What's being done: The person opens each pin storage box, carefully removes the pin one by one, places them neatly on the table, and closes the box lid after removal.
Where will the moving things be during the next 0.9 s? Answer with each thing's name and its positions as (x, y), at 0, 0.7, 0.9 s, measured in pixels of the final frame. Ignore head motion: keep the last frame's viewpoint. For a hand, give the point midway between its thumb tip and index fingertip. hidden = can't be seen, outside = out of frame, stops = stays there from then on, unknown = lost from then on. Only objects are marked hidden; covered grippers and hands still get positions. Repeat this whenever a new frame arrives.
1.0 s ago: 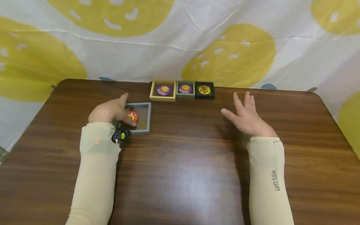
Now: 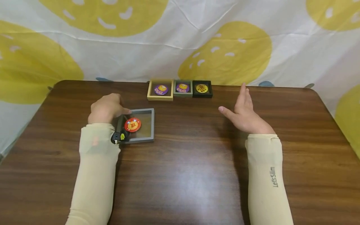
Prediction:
large gray hinged display box: (138, 126) (152, 129) (158, 128)
round red pin badge: (133, 125) (148, 128) (154, 128)
left hand: (128, 110) (141, 116) (145, 115)

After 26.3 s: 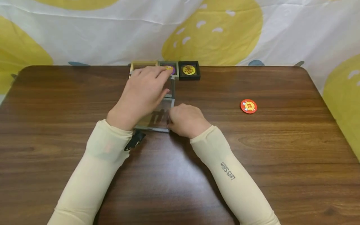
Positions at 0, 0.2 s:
left hand: (167, 82) (160, 79)

